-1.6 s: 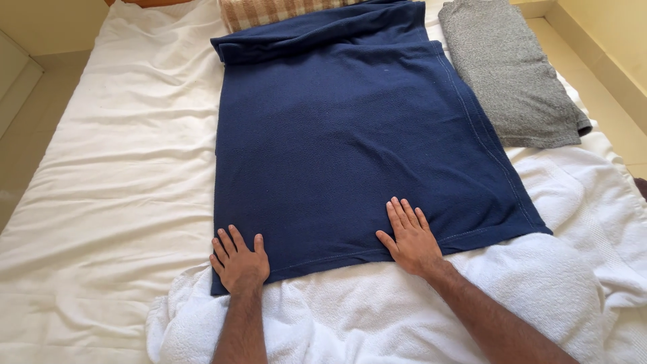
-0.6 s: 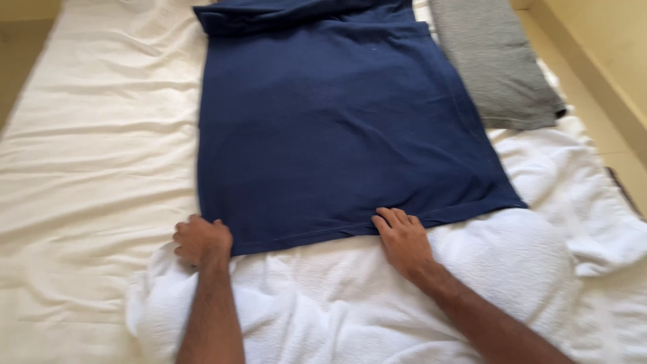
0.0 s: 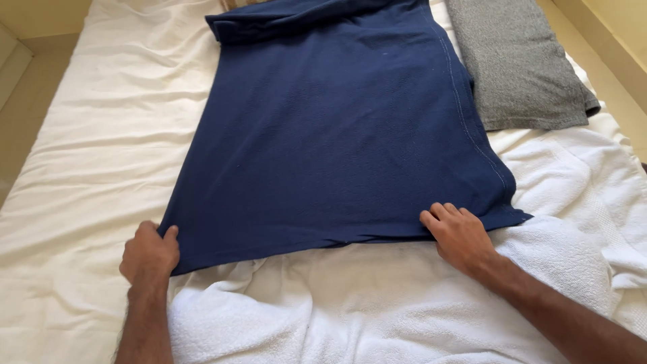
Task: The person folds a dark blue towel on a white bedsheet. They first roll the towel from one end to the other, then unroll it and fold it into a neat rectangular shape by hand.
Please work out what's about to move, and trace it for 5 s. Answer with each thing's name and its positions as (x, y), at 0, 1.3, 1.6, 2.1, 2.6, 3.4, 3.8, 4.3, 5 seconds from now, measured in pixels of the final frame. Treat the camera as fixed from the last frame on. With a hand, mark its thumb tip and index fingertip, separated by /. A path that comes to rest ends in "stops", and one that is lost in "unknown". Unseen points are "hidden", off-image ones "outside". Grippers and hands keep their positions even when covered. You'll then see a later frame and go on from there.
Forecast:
left hand: (175, 230)/(159, 235) (368, 271)/(368, 253) (372, 203)/(370, 184) (339, 179)/(325, 158) (384, 148)/(376, 122) (302, 180)/(280, 162) (391, 214)/(374, 188) (373, 224)/(348, 203) (415, 221)/(402, 202)
right hand: (441, 231)/(427, 216) (529, 228)/(517, 219) (418, 205)/(411, 183) (431, 166)/(456, 147) (391, 154)/(398, 124) (448, 162)/(475, 141) (397, 216)/(406, 180) (428, 205)/(462, 178) (441, 219)/(458, 169)

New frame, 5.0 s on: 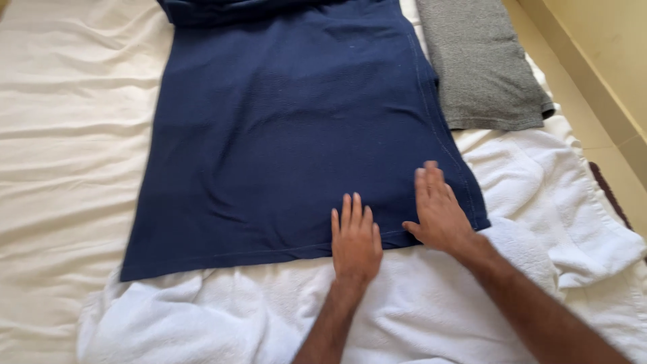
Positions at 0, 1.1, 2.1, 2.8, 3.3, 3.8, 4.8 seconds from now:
dark blue towel: (303, 119) (303, 119) (306, 122) (302, 125) (304, 149) (313, 160) (318, 154)
left hand: (378, 226)/(367, 205) (419, 244)/(410, 211) (163, 228)/(124, 226) (136, 227)/(128, 239) (65, 315)/(47, 315) (86, 340)/(57, 323) (230, 196)/(204, 178)
right hand: (405, 223)/(422, 173) (445, 208)/(467, 169) (457, 199)/(493, 182) (501, 176)/(509, 176) (584, 227)/(590, 206) (566, 261)/(585, 241) (411, 173)/(427, 147)

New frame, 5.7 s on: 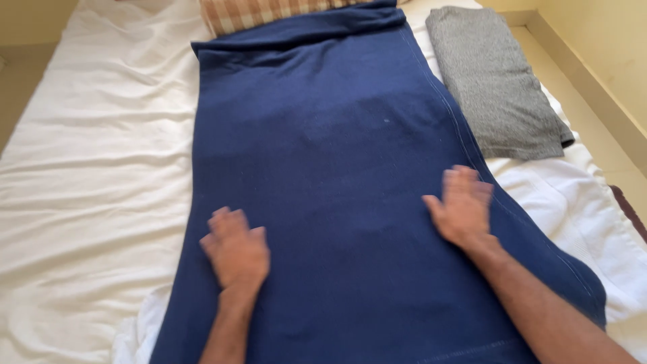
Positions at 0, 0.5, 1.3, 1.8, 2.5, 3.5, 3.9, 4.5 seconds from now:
left hand: (260, 229)/(234, 211) (280, 240)/(253, 217) (231, 250)/(193, 237) (321, 267)/(296, 234) (229, 270)/(193, 249) (243, 253)/(214, 234) (243, 253)/(206, 243) (316, 222)/(300, 197)
right hand: (426, 198)/(453, 171) (402, 224)/(420, 191) (457, 214)/(485, 188) (389, 272)/(388, 226) (446, 237)/(464, 200) (444, 230)/(464, 203) (446, 228)/(482, 205) (424, 211)/(425, 177)

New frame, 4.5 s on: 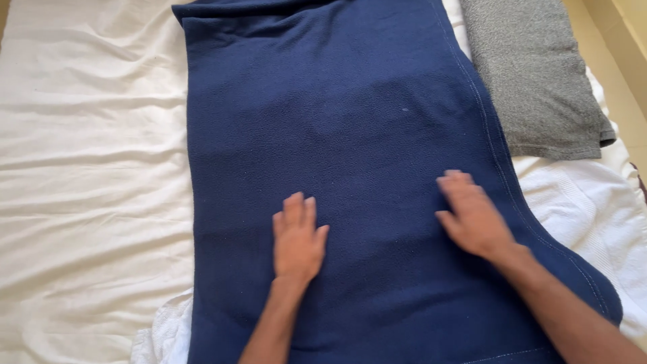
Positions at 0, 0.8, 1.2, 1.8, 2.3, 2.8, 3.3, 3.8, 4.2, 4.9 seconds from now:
left hand: (325, 226)/(307, 199) (280, 195)/(258, 171) (275, 219)/(250, 201) (270, 239)/(240, 222) (303, 239)/(269, 220) (347, 255)/(322, 230) (242, 249)/(205, 247) (232, 238)/(191, 229) (271, 185)/(241, 166) (231, 193)/(193, 187)
right hand: (441, 214)/(444, 177) (432, 177)/(453, 149) (443, 180)/(471, 156) (442, 195)/(464, 171) (411, 229)/(432, 195) (376, 264)/(389, 227) (426, 223)/(459, 190) (453, 196)/(486, 176) (413, 174)/(428, 142) (464, 173)/(500, 151)

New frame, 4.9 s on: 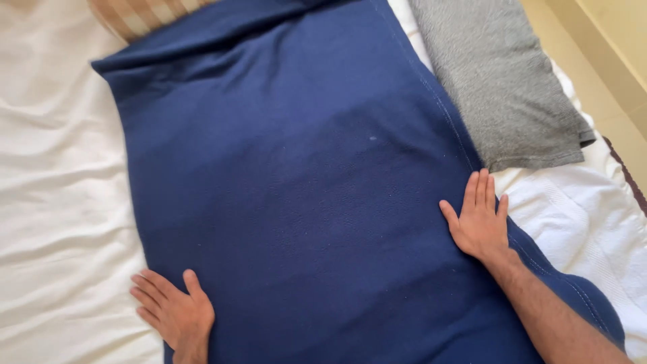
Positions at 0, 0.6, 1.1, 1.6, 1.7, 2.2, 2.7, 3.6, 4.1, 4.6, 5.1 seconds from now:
left hand: (189, 272)/(142, 273) (200, 317)/(155, 316) (286, 312)/(258, 289) (260, 314)/(225, 301) (297, 296)/(277, 270) (342, 229)/(327, 198) (285, 235)/(264, 211) (247, 279)/(226, 254) (219, 291)/(179, 280) (168, 302)/(134, 297) (155, 295)/(153, 303)
right hand: (443, 202)/(477, 172) (445, 230)/(480, 203) (402, 288)/(409, 243) (397, 272)/(411, 235) (383, 278)/(387, 240) (350, 232)/(350, 193) (374, 208)/(391, 172) (406, 224)/(415, 186) (416, 229)/(437, 195) (468, 196)/(486, 173) (480, 172)/(480, 176)

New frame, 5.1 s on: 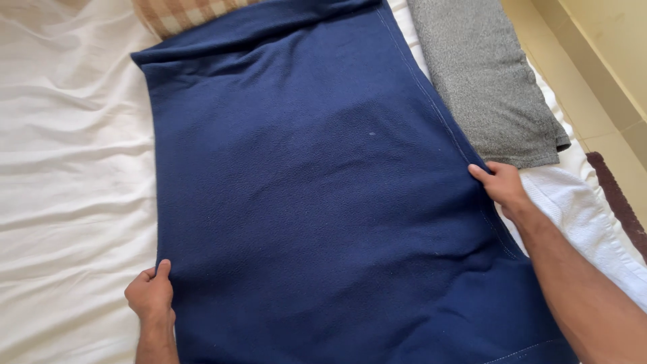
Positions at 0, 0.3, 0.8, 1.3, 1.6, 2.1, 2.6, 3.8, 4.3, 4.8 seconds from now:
dark blue towel: (326, 208) (331, 205) (335, 246) (338, 252) (327, 254) stops
left hand: (167, 262)/(164, 270) (148, 285)/(146, 291) outside outside (211, 323)/(185, 307) (319, 308)/(291, 275) (238, 298)/(203, 285) (307, 301)/(275, 271) (213, 298)/(177, 296) (193, 311)/(154, 319)
right hand: (471, 168)/(471, 173) (491, 181)/(491, 184) (538, 237)/(540, 235) (533, 250)/(538, 253) (501, 225)/(524, 214) (360, 294)/(366, 248) (380, 270)/(396, 230) (361, 289)/(369, 246) (368, 282)/(380, 241) (379, 269)/(400, 234)

